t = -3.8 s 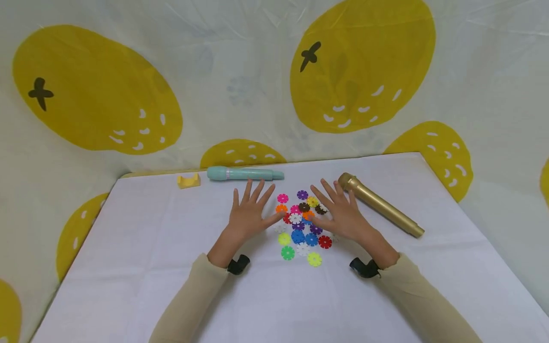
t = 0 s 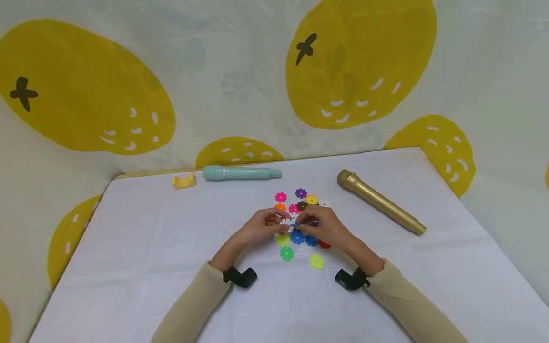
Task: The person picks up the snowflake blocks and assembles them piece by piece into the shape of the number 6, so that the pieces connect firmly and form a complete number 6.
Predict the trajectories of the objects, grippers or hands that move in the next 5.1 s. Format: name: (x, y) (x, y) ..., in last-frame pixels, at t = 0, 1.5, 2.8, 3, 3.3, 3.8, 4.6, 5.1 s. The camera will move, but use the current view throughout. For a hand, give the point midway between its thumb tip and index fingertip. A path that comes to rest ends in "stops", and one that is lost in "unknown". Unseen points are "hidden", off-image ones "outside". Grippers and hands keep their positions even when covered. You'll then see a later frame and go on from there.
white snowflake block: (287, 226) (283, 227) (281, 231) (281, 231) (281, 232) (280, 232) (284, 234) (279, 242)
blue snowflake block: (294, 226) (288, 224) (287, 227) (287, 227) (287, 228) (286, 228) (290, 226) (282, 234)
blue snowflake block: (297, 237) (298, 228) (297, 219) (297, 220) (296, 222) (296, 223) (295, 218) (286, 224)
right hand: (303, 228) (301, 230) (303, 217) (303, 217) (302, 219) (303, 220) (301, 215) (294, 220)

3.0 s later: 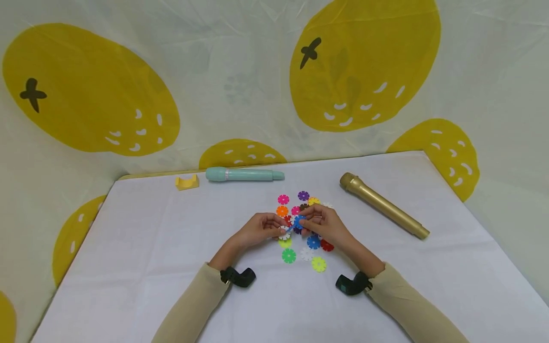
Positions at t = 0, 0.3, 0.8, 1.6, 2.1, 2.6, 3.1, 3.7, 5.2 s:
white snowflake block: (284, 233) (283, 234) (283, 234) (287, 236) (281, 244) (283, 242) (283, 242) (282, 242) (280, 246)
blue snowflake block: (299, 222) (299, 224) (298, 225) (298, 220) (288, 226) (287, 222) (287, 223) stops

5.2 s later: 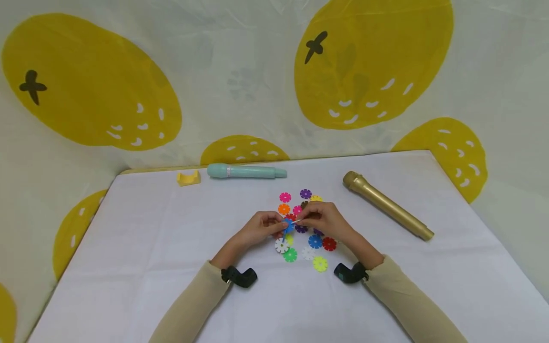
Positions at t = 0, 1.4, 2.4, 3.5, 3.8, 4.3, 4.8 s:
white snowflake block: (281, 245) (289, 244) (287, 246) (284, 249) (284, 246) (291, 255) (293, 262)
blue snowflake block: (284, 236) (288, 236) (287, 237) (284, 241) (285, 237) (289, 245) (288, 254)
blue snowflake block: (287, 226) (288, 225) (288, 227) (288, 230) (288, 227) (286, 232) (283, 242)
white snowflake block: (295, 222) (295, 218) (295, 219) (294, 224) (294, 219) (291, 223) (286, 231)
purple snowflake block: (301, 228) (302, 225) (305, 211) (302, 217) (301, 214) (295, 214) (290, 222)
right hand: (304, 224) (307, 226) (310, 206) (304, 214) (306, 208) (304, 210) (300, 218)

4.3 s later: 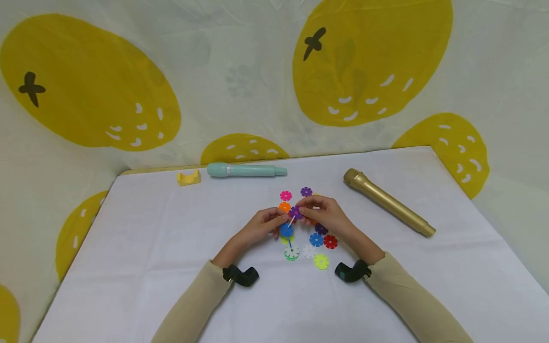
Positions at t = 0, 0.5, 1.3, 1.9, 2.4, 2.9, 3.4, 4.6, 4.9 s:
white snowflake block: (292, 253) (294, 261) (294, 259) (295, 261) (296, 262) (296, 261) (298, 261) (289, 265) (287, 263)
blue snowflake block: (290, 243) (289, 252) (288, 250) (290, 252) (291, 253) (291, 253) (292, 253) (285, 255) (284, 255)
blue snowflake block: (287, 231) (283, 241) (282, 241) (284, 242) (285, 242) (284, 242) (286, 242) (281, 244) (279, 243)
white snowflake block: (292, 221) (287, 229) stops
purple snowflake block: (295, 212) (290, 221) stops
orange snowflake block: hidden hidden (312, 215) (317, 215) (317, 215) (309, 213) (300, 217) stops
right hand: (304, 208) (300, 217) (313, 218) (318, 215) (318, 217) (314, 214) (307, 220) (305, 222) (303, 223)

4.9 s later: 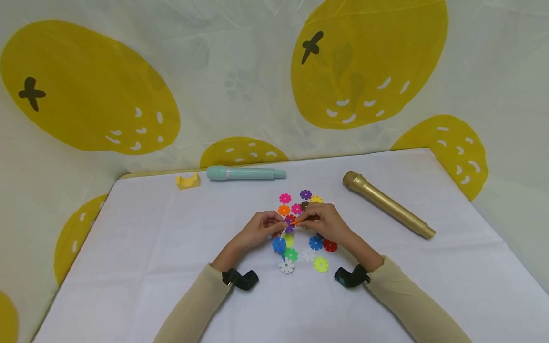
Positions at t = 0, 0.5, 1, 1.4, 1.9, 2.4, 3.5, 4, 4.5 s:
purple snowflake block: (288, 225) (286, 226) (278, 221) stops
orange snowflake block: (296, 222) (294, 223) (285, 219) stops
neon yellow snowflake block: (288, 241) (288, 241) (288, 241) (288, 241) (290, 239) (296, 236) (299, 215) stops
right hand: (303, 225) (301, 225) (299, 239) (293, 240) (295, 241) (300, 232) (305, 209) stops

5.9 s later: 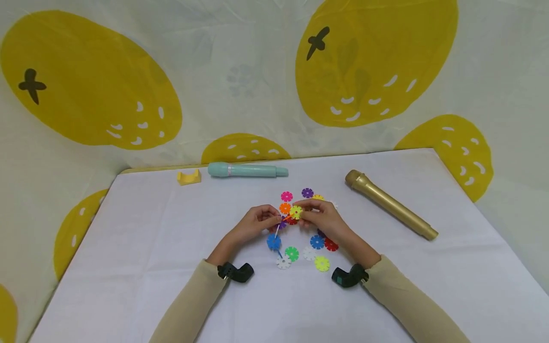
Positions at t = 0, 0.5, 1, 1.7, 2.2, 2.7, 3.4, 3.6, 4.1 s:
white snowflake block: (284, 262) (284, 267) (285, 274) (285, 270) (289, 268) (291, 266) (292, 270) (293, 271) (292, 274)
blue snowflake block: (280, 254) (278, 260) (278, 266) (278, 263) (282, 261) (283, 260) (284, 264) (284, 265) (284, 269)
blue snowflake block: (274, 243) (272, 249) (271, 255) (270, 253) (273, 252) (274, 253) (275, 256) (274, 257) (274, 260)
white snowflake block: (277, 232) (272, 238) (271, 244) (269, 242) (272, 241) (272, 241) (273, 244) (273, 246) (273, 249)
purple snowflake block: (280, 223) (273, 228) (272, 234) (270, 232) (272, 231) (271, 231) (272, 234) (272, 235) (272, 238)
orange snowflake block: (287, 218) (280, 222) (279, 227) (276, 223) (277, 223) (277, 222) (277, 225) stops
neon yellow snowflake block: (296, 212) (289, 215) (286, 220) (284, 217) (283, 216) (283, 215) (284, 218) stops
green snowflake block: (292, 253) (292, 253) (292, 253) (292, 253) (292, 246) (294, 232) (294, 217) stops
right hand: (302, 209) (300, 214) (297, 222) (294, 255) (295, 249) (297, 232) (301, 219) stops

